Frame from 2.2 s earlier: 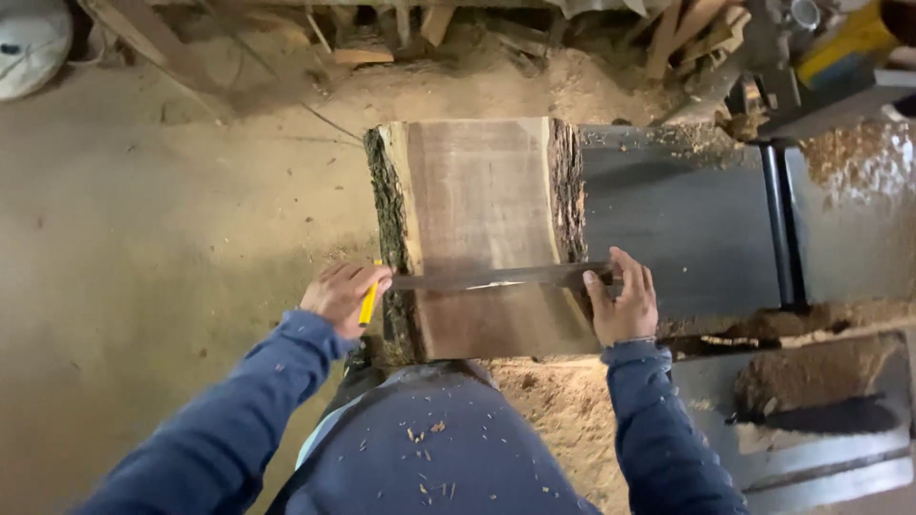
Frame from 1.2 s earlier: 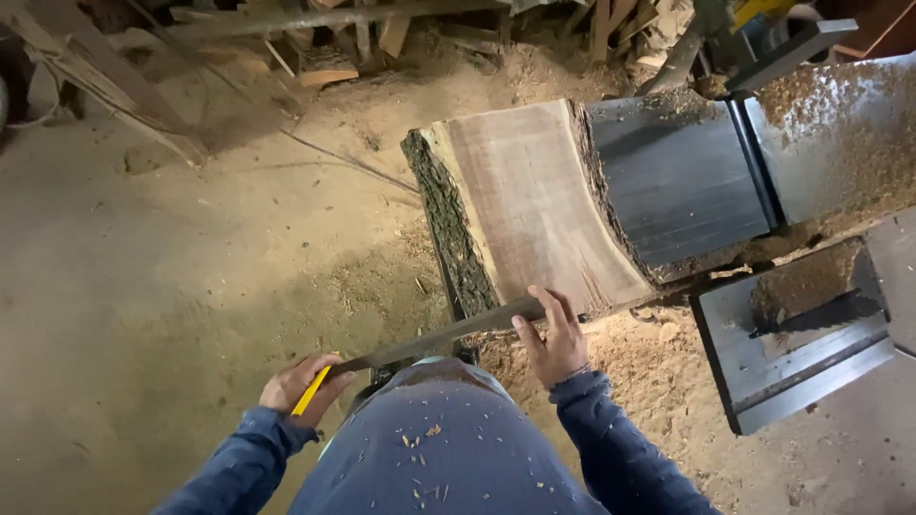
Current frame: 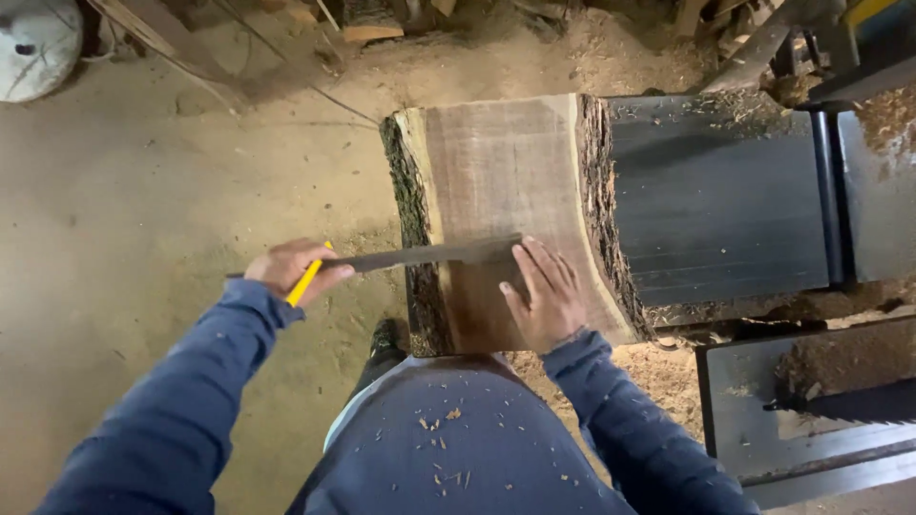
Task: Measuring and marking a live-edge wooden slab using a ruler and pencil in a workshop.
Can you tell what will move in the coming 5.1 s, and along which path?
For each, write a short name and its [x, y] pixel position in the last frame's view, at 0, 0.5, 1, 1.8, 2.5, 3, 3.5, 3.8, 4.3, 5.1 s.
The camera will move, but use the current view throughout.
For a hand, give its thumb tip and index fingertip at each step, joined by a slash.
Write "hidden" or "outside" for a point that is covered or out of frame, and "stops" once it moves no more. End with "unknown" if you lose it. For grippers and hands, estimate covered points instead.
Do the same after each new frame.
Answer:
long dark ruler: [379, 260] [375, 257] [379, 248] [367, 247] [367, 244] [364, 242] [373, 241] [376, 242] [447, 239] [528, 230]
yellow pencil: [308, 276] [354, 267] [375, 260] [369, 266] [365, 264] [363, 262] [363, 265] [362, 264] [430, 259] [513, 250]
left hand: [346, 276]/[336, 267] [380, 272]/[381, 261] [391, 258]/[396, 239] [385, 255]/[385, 240] [384, 249]/[384, 234] [383, 246]/[387, 235] [386, 256]/[393, 236] [385, 258]/[391, 236] [459, 250]/[462, 230] [534, 240]/[536, 219]
right hand: [502, 280]/[514, 247] [491, 276]/[510, 241] [479, 277]/[499, 238] [480, 274]/[495, 236] [478, 265]/[498, 231] [478, 264]/[499, 227] [490, 264]/[511, 224] [496, 263]/[516, 225] [580, 269]/[596, 241] [617, 267]/[650, 233]

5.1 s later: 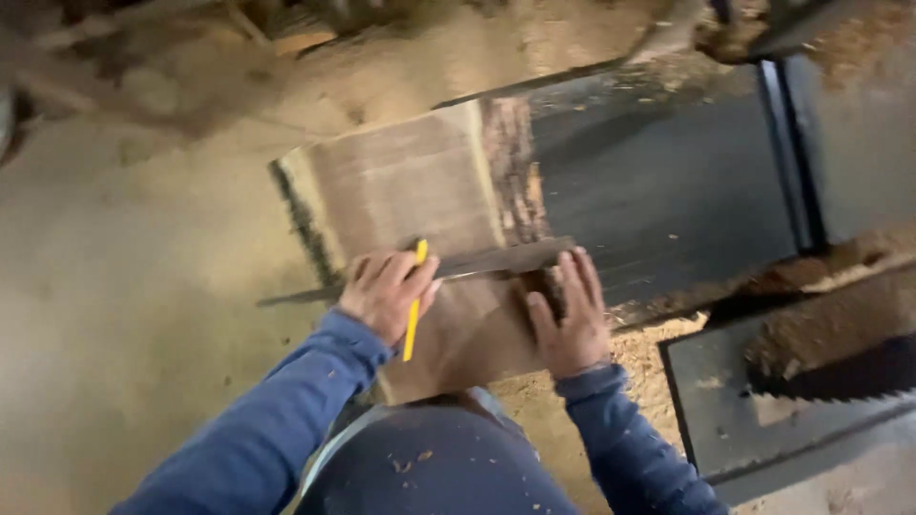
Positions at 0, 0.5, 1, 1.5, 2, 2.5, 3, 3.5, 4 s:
long dark ruler: [429, 273] [461, 266] [481, 254] [456, 257] [412, 284] [409, 304] stops
yellow pencil: [415, 300] [428, 299] [437, 294] [429, 289] [414, 309] [394, 266] stops
left hand: [435, 285]/[436, 261] [447, 279]/[447, 258] [456, 276]/[452, 255] [448, 266]/[446, 251] [433, 291]/[431, 270] [426, 264]/[428, 260] [425, 260]/[423, 264] stops
right hand: [535, 295]/[564, 254] [564, 294]/[586, 256] [570, 288]/[589, 251] [549, 290]/[567, 256] [500, 314]/[510, 278] [490, 332]/[498, 307] stops

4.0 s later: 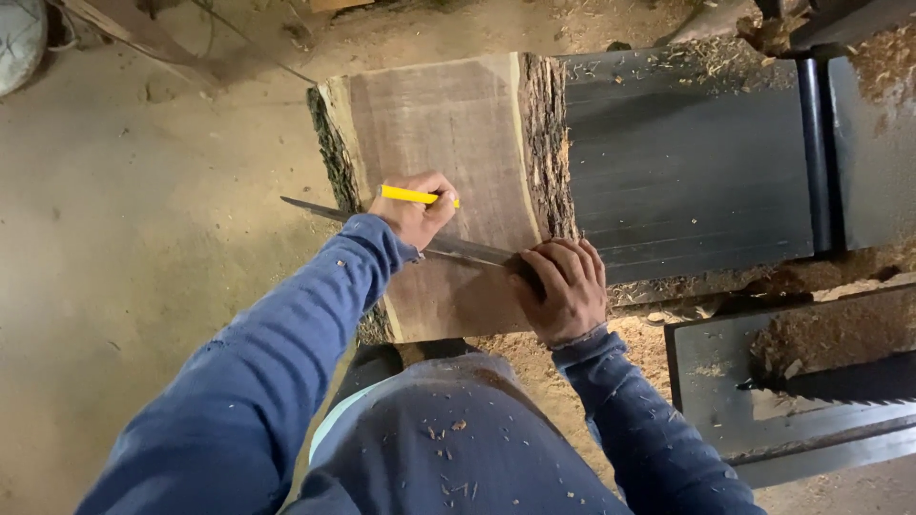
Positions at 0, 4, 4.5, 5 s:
live-edge wooden slab: [448, 197] [450, 215] [445, 210] [393, 203]
yellow pencil: [417, 196] outside [317, 31] [272, 12]
left hand: [452, 193]/[452, 201] outside [337, 46]/[355, 49] [298, 32]/[317, 49]
right hand: [510, 275]/[523, 252] [434, 289]/[452, 333] [422, 295]/[435, 331] [315, 296]/[335, 302]

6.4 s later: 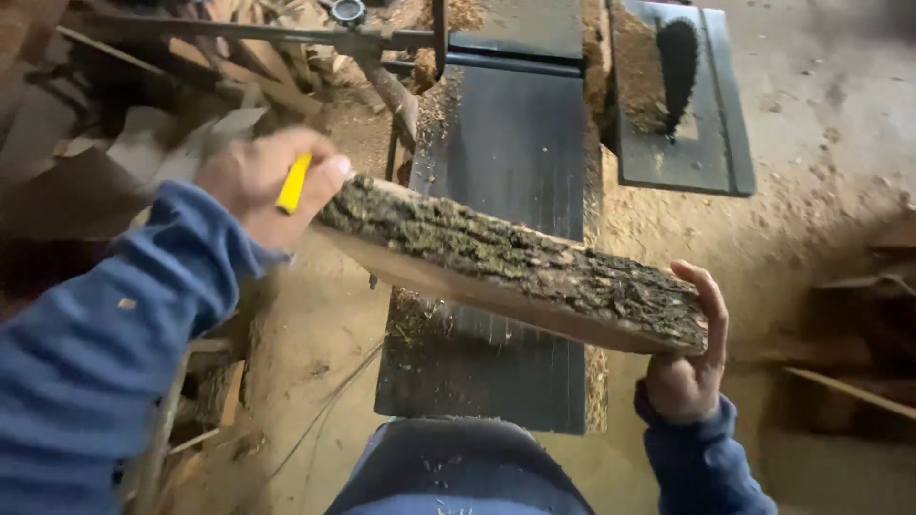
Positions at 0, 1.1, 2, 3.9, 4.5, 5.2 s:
live-edge wooden slab: [508, 272] [518, 281] [497, 280] [495, 315] stops
long dark ruler: hidden hidden hidden outside outside [484, 372]
yellow pencil: [295, 183] [403, 166] [392, 336] outside outside [355, 479]
left hand: [343, 165]/[335, 174] [431, 150]/[418, 166] [415, 327]/[394, 300] outside outside [358, 474]/[364, 420]
right hand: [673, 368]/[695, 272] [625, 182]/[613, 171] [571, 219]/[595, 186] unknown

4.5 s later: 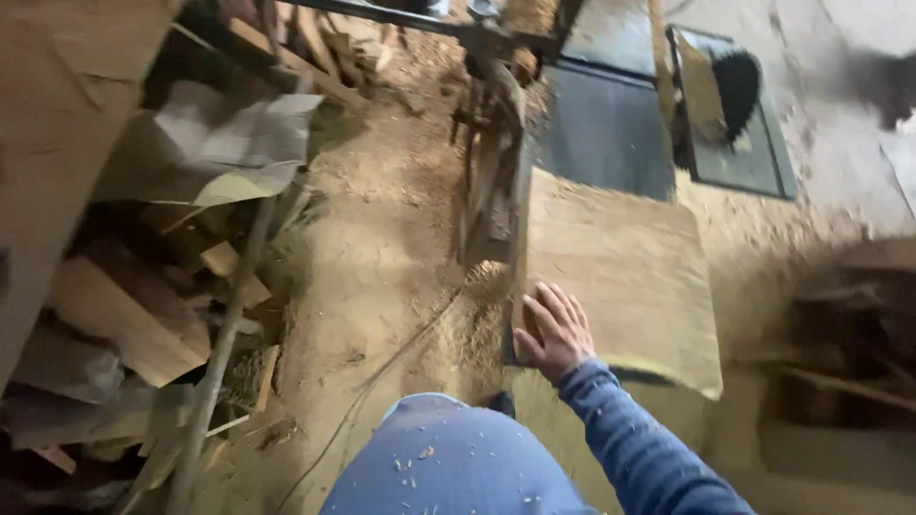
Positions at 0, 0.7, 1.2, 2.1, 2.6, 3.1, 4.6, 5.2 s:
long dark ruler: [256, 288] [747, 275] [645, 284] [634, 275] [636, 285] [640, 287] [644, 272] [649, 271]
yellow pencil: [222, 363] [639, 363] [543, 288] [532, 252] [535, 240] [530, 250] [532, 246] [527, 237]
left hand: [166, 300]/[171, 284] [637, 360]/[639, 316] [568, 298]/[544, 290] [543, 268]/[524, 255] [545, 255]/[532, 247] [543, 264]/[530, 262] [538, 259]/[530, 262] [542, 250]/[533, 254]
right hand: [517, 334]/[527, 299] [680, 306]/[660, 278] [664, 299]/[661, 276] [707, 292]/[709, 281] [704, 282]/[716, 279] [707, 288]/[718, 284] [697, 283]/[705, 273] [677, 279]/[681, 268]

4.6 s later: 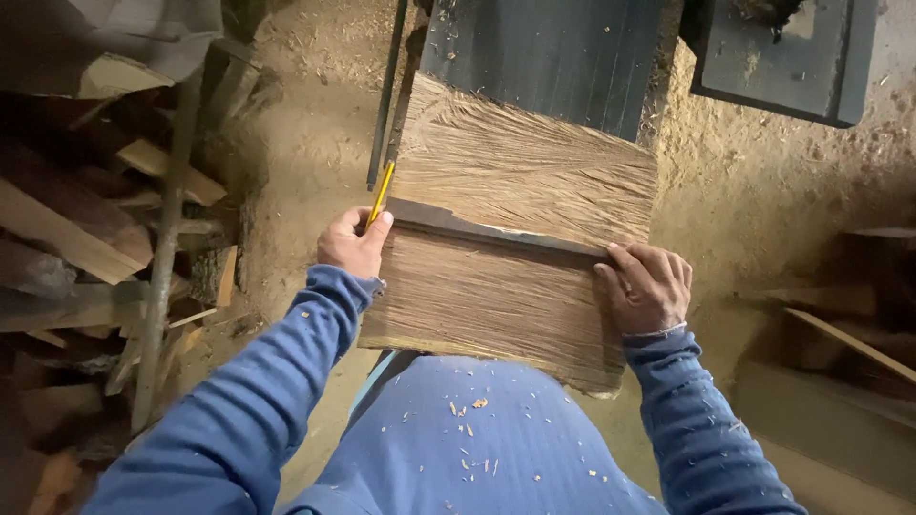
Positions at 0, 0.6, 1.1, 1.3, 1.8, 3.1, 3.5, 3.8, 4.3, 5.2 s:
long dark ruler: [527, 242] [526, 244] [527, 249] [530, 252] [530, 251] [621, 274] [652, 274] [649, 272] stops
yellow pencil: [381, 195] [360, 186] [475, 198] [490, 202] [487, 209] [448, 273] [501, 299] [500, 305] [499, 300] [501, 297]
left hand: [385, 214]/[380, 215] [378, 206]/[373, 208] [512, 212]/[511, 216] [520, 214]/[518, 223] [520, 218]/[519, 228] [474, 252]/[484, 231] [515, 295]/[529, 264] [517, 297]/[528, 271] [518, 284]/[529, 264] [521, 285]/[536, 266]
right hand: [597, 263]/[612, 250] [561, 260]/[571, 244] [560, 264]/[569, 246] [562, 265]/[568, 248] [564, 267]/[569, 251] [662, 286]/[667, 274] [679, 282]/[687, 276] [676, 279]/[682, 272] [672, 278]/[679, 270] [675, 273]/[673, 275]

